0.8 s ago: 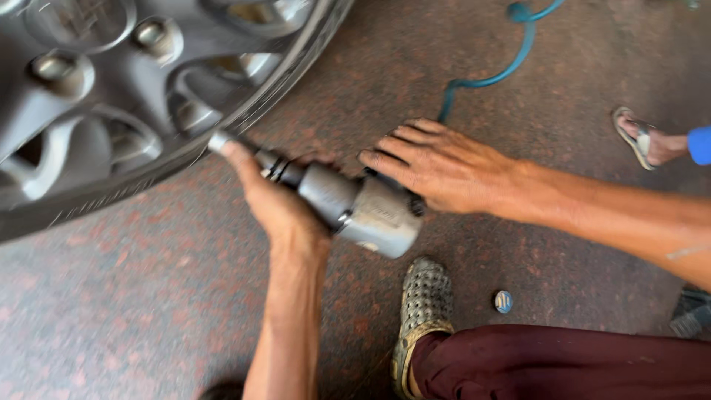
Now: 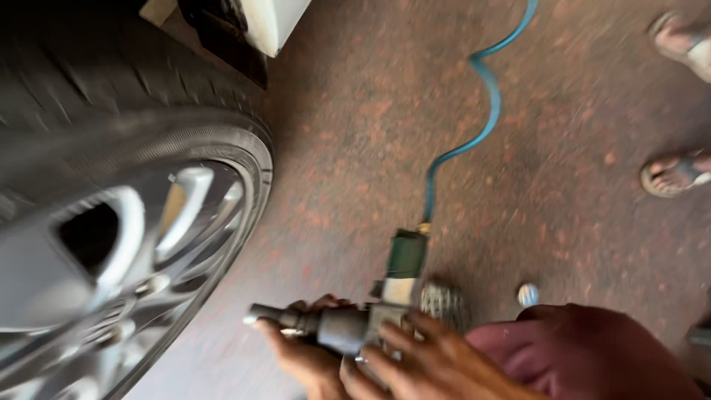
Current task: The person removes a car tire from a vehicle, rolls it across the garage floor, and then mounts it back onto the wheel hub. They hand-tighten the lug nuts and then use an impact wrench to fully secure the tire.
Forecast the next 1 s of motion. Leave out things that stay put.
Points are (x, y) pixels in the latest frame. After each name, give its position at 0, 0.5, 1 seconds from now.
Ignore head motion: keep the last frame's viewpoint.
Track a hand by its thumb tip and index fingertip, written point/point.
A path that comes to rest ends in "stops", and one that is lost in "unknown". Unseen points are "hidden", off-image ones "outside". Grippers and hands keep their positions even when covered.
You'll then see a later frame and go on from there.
pneumatic impact wrench: (375, 329) outside hidden
left hand: (259, 326)/(307, 308) outside unknown
right hand: (382, 395)/(360, 364) (688, 367)/(598, 286) unknown

